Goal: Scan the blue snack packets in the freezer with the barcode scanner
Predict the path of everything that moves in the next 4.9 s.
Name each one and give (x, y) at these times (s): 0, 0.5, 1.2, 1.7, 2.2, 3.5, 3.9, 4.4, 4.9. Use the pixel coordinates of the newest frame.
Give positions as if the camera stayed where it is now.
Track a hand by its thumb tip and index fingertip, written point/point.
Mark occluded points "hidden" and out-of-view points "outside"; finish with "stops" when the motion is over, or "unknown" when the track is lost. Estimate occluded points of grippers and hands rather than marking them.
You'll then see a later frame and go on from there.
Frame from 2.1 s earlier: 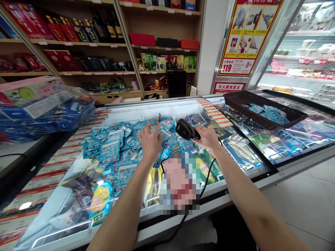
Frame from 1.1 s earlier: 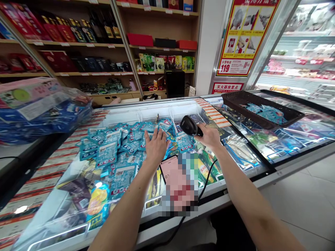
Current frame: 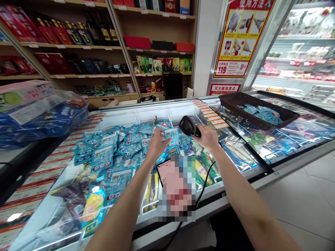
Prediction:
black corded barcode scanner: (189, 128) (185, 133) (182, 137) (183, 136) (187, 130) (192, 126) (188, 128) (183, 137) (181, 138)
blue snack packet: (172, 137) (165, 133) (165, 136) (165, 136) (164, 131) hidden hidden hidden hidden
blue snack packet: hidden hidden hidden hidden hidden (179, 135) (164, 130) (164, 133) (164, 134)
left hand: (172, 139)/(164, 132) (161, 135)/(162, 126) (160, 136)/(165, 133) (160, 135)/(163, 131) (163, 142)/(169, 136) (183, 139)/(174, 132) (166, 133)/(162, 129) (165, 136)/(163, 131) (166, 136)/(162, 130)
right hand: (194, 135)/(196, 128) (191, 140)/(190, 133) (189, 143)/(188, 136) (190, 142)/(189, 134) (192, 138)/(193, 130) (196, 133)/(198, 127) (194, 136)/(195, 129) (190, 143)/(189, 135) (188, 145)/(187, 137)

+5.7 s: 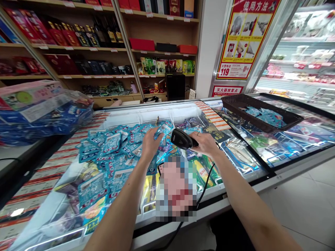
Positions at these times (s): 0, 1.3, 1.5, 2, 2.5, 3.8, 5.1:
black corded barcode scanner: (183, 139) (193, 129) (194, 127) (200, 123) (201, 122) (185, 135) (194, 127)
blue snack packet: hidden hidden hidden (192, 132) (194, 134) (168, 132) (167, 133)
left hand: (163, 133)/(162, 128) (173, 141)/(180, 136) (177, 143)/(179, 137) (189, 141)/(192, 135) (194, 140)/(197, 130) (163, 129)/(162, 129) (172, 136)/(171, 132)
right hand: (190, 145)/(189, 138) (197, 136)/(199, 131) (198, 134)/(200, 130) (201, 131)/(205, 126) (202, 128)/(206, 125) (192, 141)/(191, 134) (198, 135)/(200, 129)

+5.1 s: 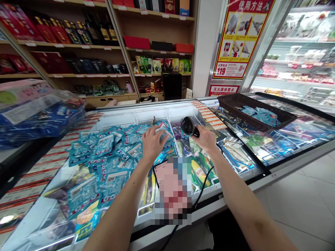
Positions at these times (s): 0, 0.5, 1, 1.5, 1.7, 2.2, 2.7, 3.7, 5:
black corded barcode scanner: (189, 128) (197, 122) (199, 122) (196, 123) (192, 125) (181, 135) (180, 136) (179, 136) (185, 130)
blue snack packet: hidden (188, 132) (189, 130) (180, 132) (171, 131) (162, 129) (163, 131) (164, 130) (167, 134)
left hand: (167, 137)/(166, 133) (173, 137)/(172, 132) (189, 133)/(187, 126) (178, 135)/(174, 128) (168, 133)/(165, 128) (159, 132)/(156, 125) (159, 132)/(159, 128) (159, 132)/(159, 126) (166, 136)/(166, 133)
right hand: (194, 135)/(196, 129) (198, 130)/(202, 127) (198, 130)/(202, 127) (196, 131)/(199, 128) (193, 133)/(196, 129) (187, 142)/(185, 135) (185, 143)/(185, 135) (185, 143)/(185, 135) (189, 137)/(191, 131)

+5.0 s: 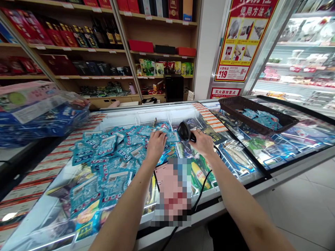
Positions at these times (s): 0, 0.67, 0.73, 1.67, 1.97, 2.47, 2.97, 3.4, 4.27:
black corded barcode scanner: (186, 132) (191, 134) (191, 134) (190, 147) (190, 147) (190, 147) (190, 147) (190, 147) hidden
pile of blue snack packets: (113, 156) (113, 156) (113, 156) (113, 156) (113, 156) (113, 156) (118, 152) (117, 150) (110, 146)
right hand: (189, 139)/(192, 134) (193, 141)/(196, 135) (193, 142)/(196, 135) (182, 140)/(181, 142) (210, 130)/(199, 165) (169, 149)/(168, 151) (139, 168)/(147, 141) (138, 155)/(148, 133) unknown

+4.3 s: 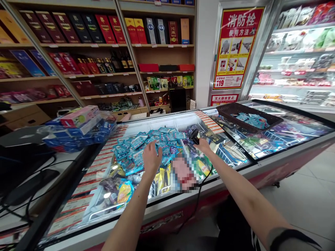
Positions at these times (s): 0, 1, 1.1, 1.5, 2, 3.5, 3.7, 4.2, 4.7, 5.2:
black corded barcode scanner: hidden (169, 137) (170, 140) (168, 135) (168, 137) (175, 136) (175, 137) (171, 137) (169, 137) (165, 137)
blue snack packet: hidden (181, 137) (181, 137) (181, 137) (179, 133) (185, 133) (186, 132) (197, 131) stops
left hand: (161, 147)/(157, 141) (165, 146)/(164, 139) (165, 148)/(165, 141) (166, 144)/(164, 139) (165, 144)/(167, 139) (171, 145)/(172, 140) (171, 145)/(172, 140) (167, 145)/(166, 141) (164, 146)/(164, 140) (162, 145)/(161, 139)

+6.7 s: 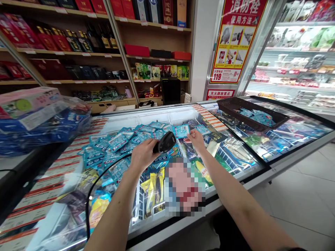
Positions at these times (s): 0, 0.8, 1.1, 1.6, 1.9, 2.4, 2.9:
blue snack packet: (182, 131) (182, 132) (182, 131) (182, 131) (181, 132) (182, 131) (192, 128)
left hand: (160, 151)/(159, 144) (161, 151)/(161, 143) (162, 148)/(162, 141) (163, 149)/(164, 141) (164, 150)/(164, 141) (165, 149)/(165, 142) (157, 150)/(158, 142)
right hand: (187, 134)/(190, 134) (187, 134)/(189, 133) (187, 134)/(189, 134) (186, 134)/(189, 134) (187, 134)/(188, 134) (186, 134)/(188, 134) (198, 131)/(199, 129)

